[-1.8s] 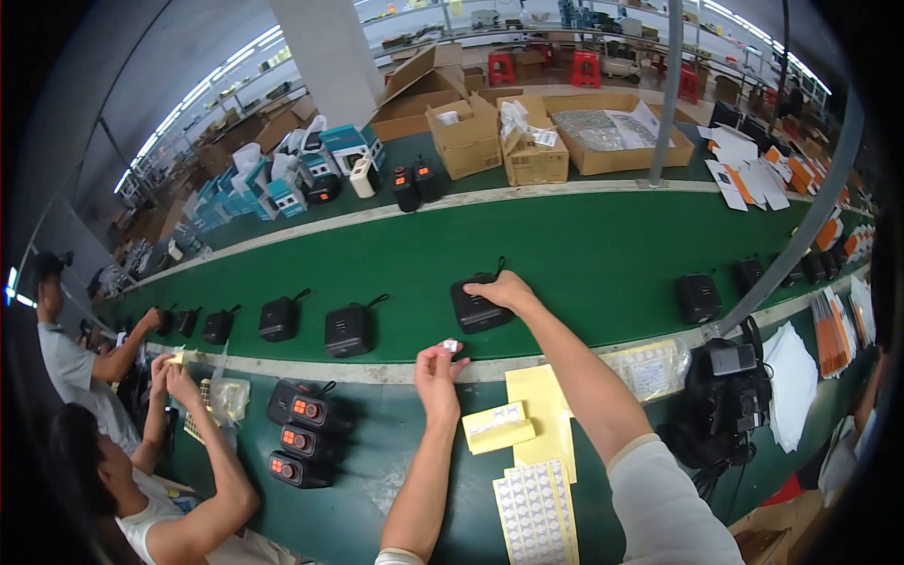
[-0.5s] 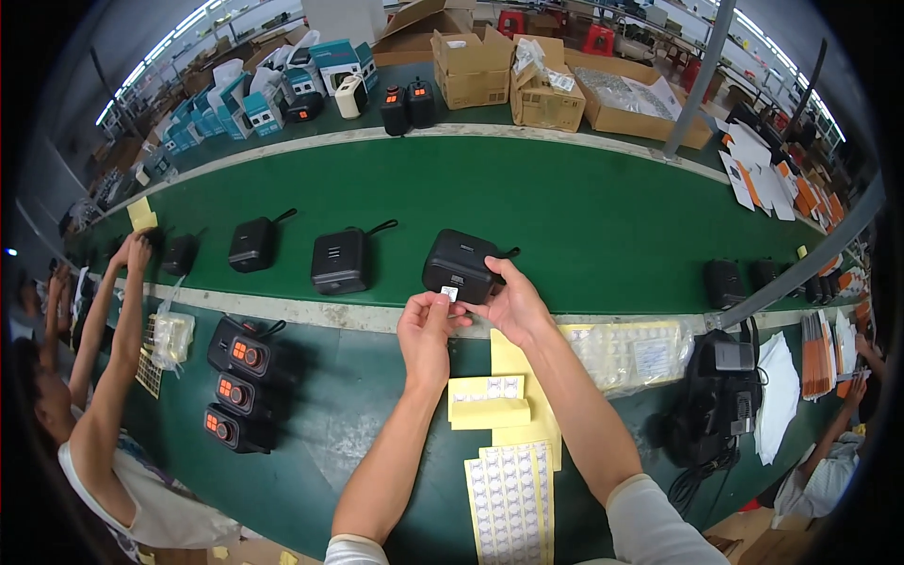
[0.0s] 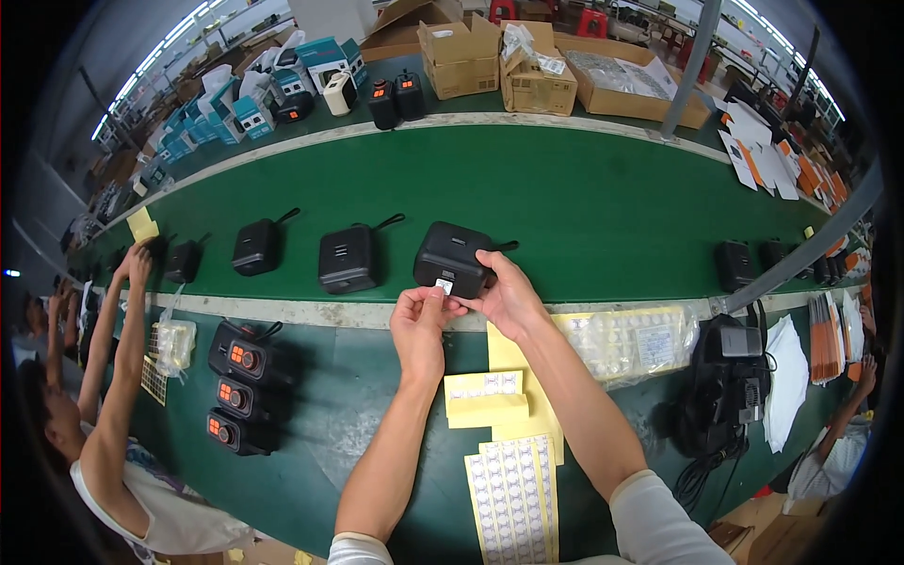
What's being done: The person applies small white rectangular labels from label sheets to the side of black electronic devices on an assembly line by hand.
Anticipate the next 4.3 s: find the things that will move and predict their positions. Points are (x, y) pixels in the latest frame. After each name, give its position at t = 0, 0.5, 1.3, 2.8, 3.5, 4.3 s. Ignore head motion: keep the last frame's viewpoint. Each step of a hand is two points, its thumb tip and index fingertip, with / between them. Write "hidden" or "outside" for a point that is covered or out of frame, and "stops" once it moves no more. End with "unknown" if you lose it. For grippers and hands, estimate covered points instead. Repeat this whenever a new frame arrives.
black device with wrist strap: (453, 260) (468, 248) (582, 249) stops
black device with wrist strap: (346, 260) (346, 260) (346, 260) (437, 279) (432, 285) (474, 251)
folded yellow label sheet: (486, 398) (486, 398) (495, 395) (492, 390) (492, 390) (509, 398)
small white label: (444, 285) (463, 279) (583, 280) stops
small white label: hidden hidden hidden (427, 319) (424, 319) (469, 288)
left hand: (434, 287)/(438, 291) (428, 291)/(422, 297) (479, 383)/(480, 375) (422, 308)/(422, 309) (415, 307)/(417, 314) (513, 380)/(508, 367)
right hand: (480, 249)/(468, 253) (484, 235)/(481, 228) (424, 255)/(435, 240) (461, 247)/(441, 251) (452, 255)/(447, 262) (520, 202)/(543, 188)

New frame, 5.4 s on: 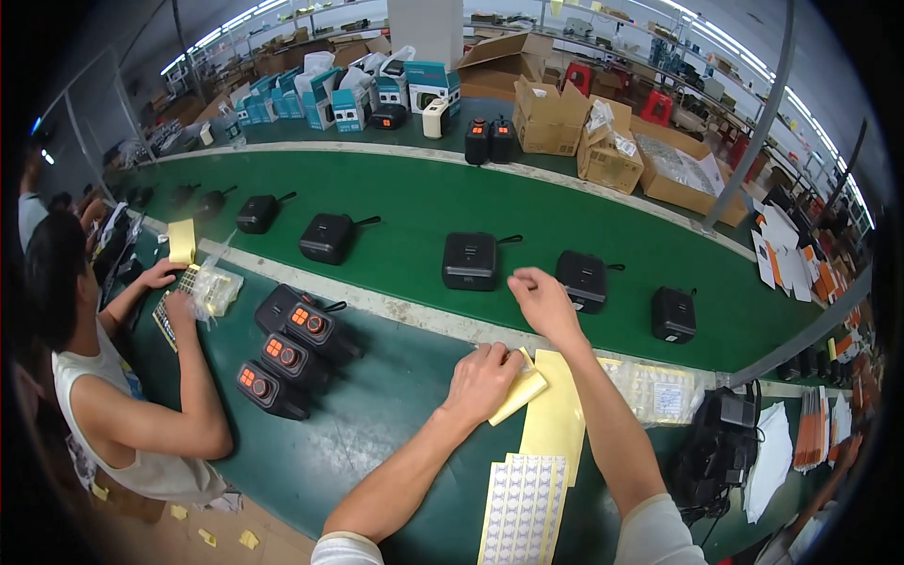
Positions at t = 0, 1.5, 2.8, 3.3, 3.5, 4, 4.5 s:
black device with wrist strap: (470, 261) (528, 310) (519, 307) (525, 270) (547, 267) stops
small white label: hidden (492, 337) (493, 339) (521, 295) (515, 290) stops
left hand: (510, 369)/(512, 359) (499, 338)/(496, 341) (507, 339)/(490, 346) (497, 334)/(489, 337) (502, 353)/(493, 349) (478, 365)/(470, 365) (465, 358)/(457, 372)
right hand: (511, 277)/(517, 278) (537, 294)/(521, 299) (536, 292)/(520, 298) (533, 253)/(539, 264) (538, 275)/(554, 263) (489, 371)/(494, 357) (491, 359)/(503, 356)

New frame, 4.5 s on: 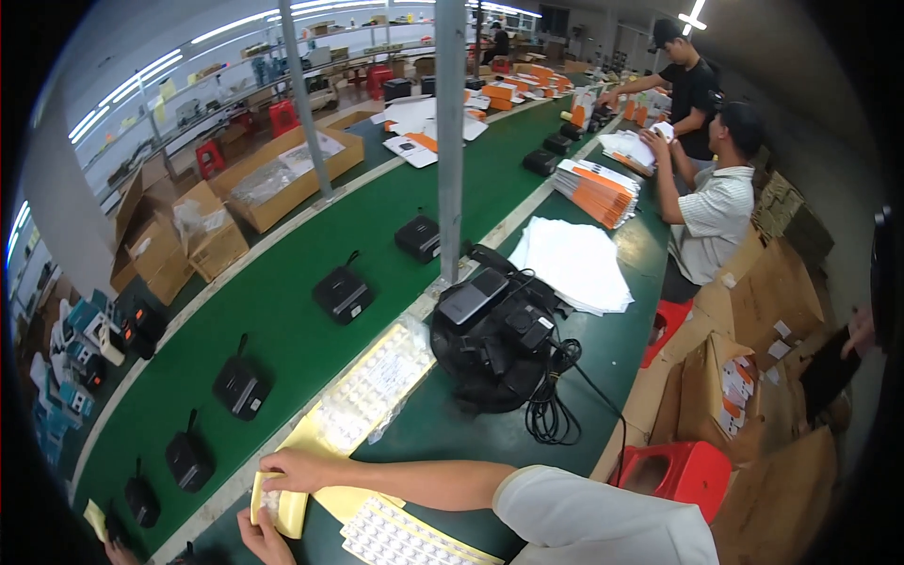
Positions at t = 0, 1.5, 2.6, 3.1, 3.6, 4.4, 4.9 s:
black device with wrist strap: (189, 459) (189, 459) (189, 459) (189, 459) (189, 459) (189, 459) (282, 368)
folded yellow label sheet: (280, 501) hidden hidden (308, 505) (312, 508) (307, 515) (294, 497)
small white label: hidden hidden hidden hidden (281, 513) (251, 514) (204, 467)
left hand: (253, 509)/(266, 519) (266, 498)/(270, 508) (267, 509)/(270, 510) (279, 515)/(286, 526) (304, 514)/(303, 516) (268, 506)/(270, 509) (239, 439)/(244, 437)
right hand: (267, 490)/(274, 477) (274, 491)/(268, 467) (284, 503)/(281, 482) (291, 502)/(288, 492) (313, 498)/(322, 489) (309, 497)/(312, 485) (250, 374)/(283, 363)

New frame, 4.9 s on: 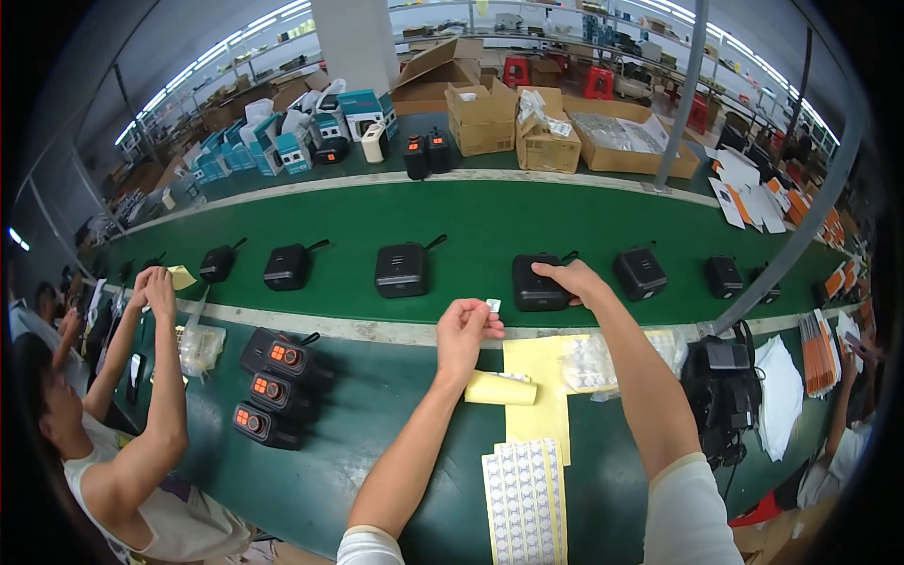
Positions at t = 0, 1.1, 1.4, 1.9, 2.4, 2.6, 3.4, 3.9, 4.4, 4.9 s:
black device with wrist strap: (541, 282) (505, 298) (500, 298) (535, 276) (674, 279) stops
black device with wrist strap: (401, 270) (401, 270) (401, 270) (401, 270) (401, 270) (489, 270) (503, 284) (513, 287) stops
folded yellow label sheet: (500, 387) (500, 387) (500, 387) (500, 387) (527, 397) (533, 398) (525, 396) stops
small white label: (493, 305) (515, 308) (509, 309) (543, 293) (574, 291) (588, 291) stops
small white label: hidden hidden hidden hidden hidden hidden (491, 308) (515, 305) (511, 306) (507, 305)
left hand: (481, 304)/(486, 306) (491, 316)/(492, 321) (490, 318)/(482, 320) (497, 355)/(498, 353) (508, 389)/(501, 384) (512, 390)/(504, 386) (459, 319)/(462, 323) (476, 328)/(475, 328) stops
right hand: (531, 265)/(553, 280) (526, 271)/(505, 286) (521, 271)/(503, 284) (543, 247)/(543, 262) (521, 254)/(529, 243) (482, 253)/(505, 263) (497, 267)/(489, 277) (507, 270)/(495, 286) (506, 271)/(498, 290) (500, 274)/(493, 292)

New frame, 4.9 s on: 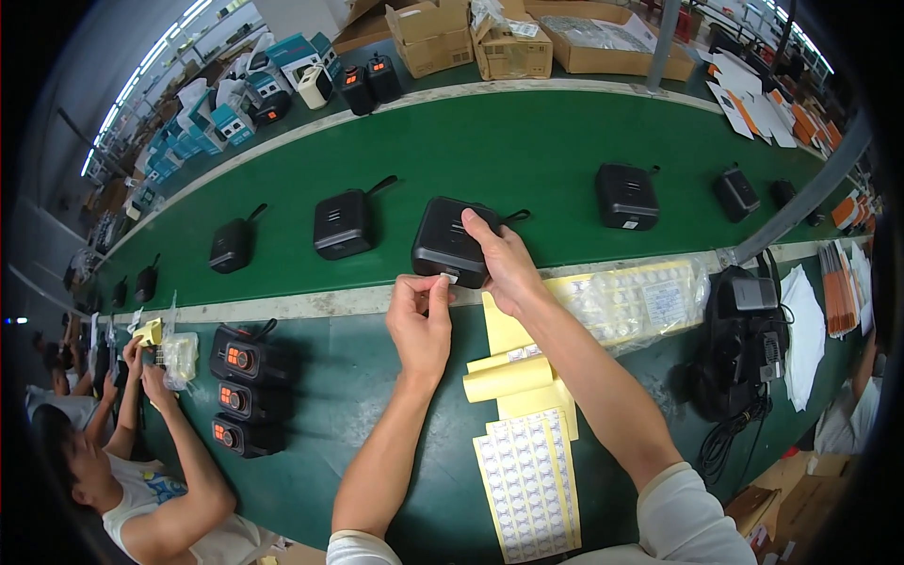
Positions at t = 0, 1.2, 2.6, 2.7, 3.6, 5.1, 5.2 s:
black device with wrist strap: (455, 242) (715, 200) stops
black device with wrist strap: (343, 225) (382, 216) (414, 233) (416, 234) (551, 267) (507, 243) (484, 258)
small white label: (448, 278) (727, 228) stops
small white label: hidden hidden (295, 284) (314, 287) (456, 281) hidden (434, 266)
left hand: (446, 280)/(440, 284) (507, 355)/(508, 338) (396, 252)/(396, 253) (381, 255)/(378, 255) (389, 266)/(392, 265) unknown
right hand: (467, 208)/(465, 229) (390, 202)/(426, 191) (413, 215)/(454, 214) (416, 215)/(455, 216) (534, 241)/(509, 228) (482, 233)/(485, 221) (482, 235)/(473, 220)

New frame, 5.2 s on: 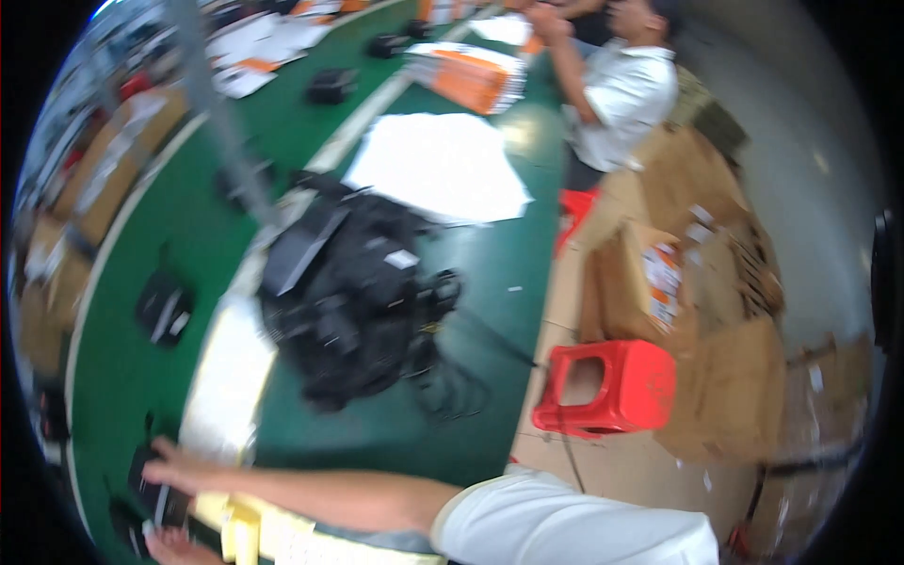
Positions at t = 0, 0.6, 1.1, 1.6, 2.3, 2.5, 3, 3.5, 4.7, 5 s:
black device with wrist strap: (160, 483) (132, 517) (132, 522) (136, 517) hidden hidden hidden hidden hidden hidden
black device with wrist strap: (129, 528) (129, 528) (129, 528) (129, 528) (129, 528) (129, 528) (154, 430) (158, 443) (165, 432) (162, 418)
folded yellow label sheet: (240, 531) (240, 531) (240, 531) (240, 531) (256, 506) stops
small white label: (148, 528) (138, 561) (140, 558) (142, 563) hidden hidden hidden hidden hidden hidden
small white label: hidden hidden hidden hidden hidden hidden (163, 498) (164, 492) (179, 462) (181, 436)
left hand: (150, 523)/(151, 510) (198, 491)/(199, 494) (199, 484)/(201, 487) (199, 482)/(198, 493) (244, 475)/(241, 479) (250, 478)/(242, 477) (169, 503)/(169, 503) (167, 503)/(170, 502) (176, 489)/(179, 497) (199, 481)/(196, 482)
right hand: (154, 458)/(157, 432) (167, 430)/(173, 424) (169, 435)/(175, 420) (176, 442)/(178, 409) (144, 374)/(134, 332) (130, 434)/(130, 396) (131, 449)/(144, 420) (122, 438)/(140, 443) (131, 437)/(154, 428) (137, 417)/(146, 367)

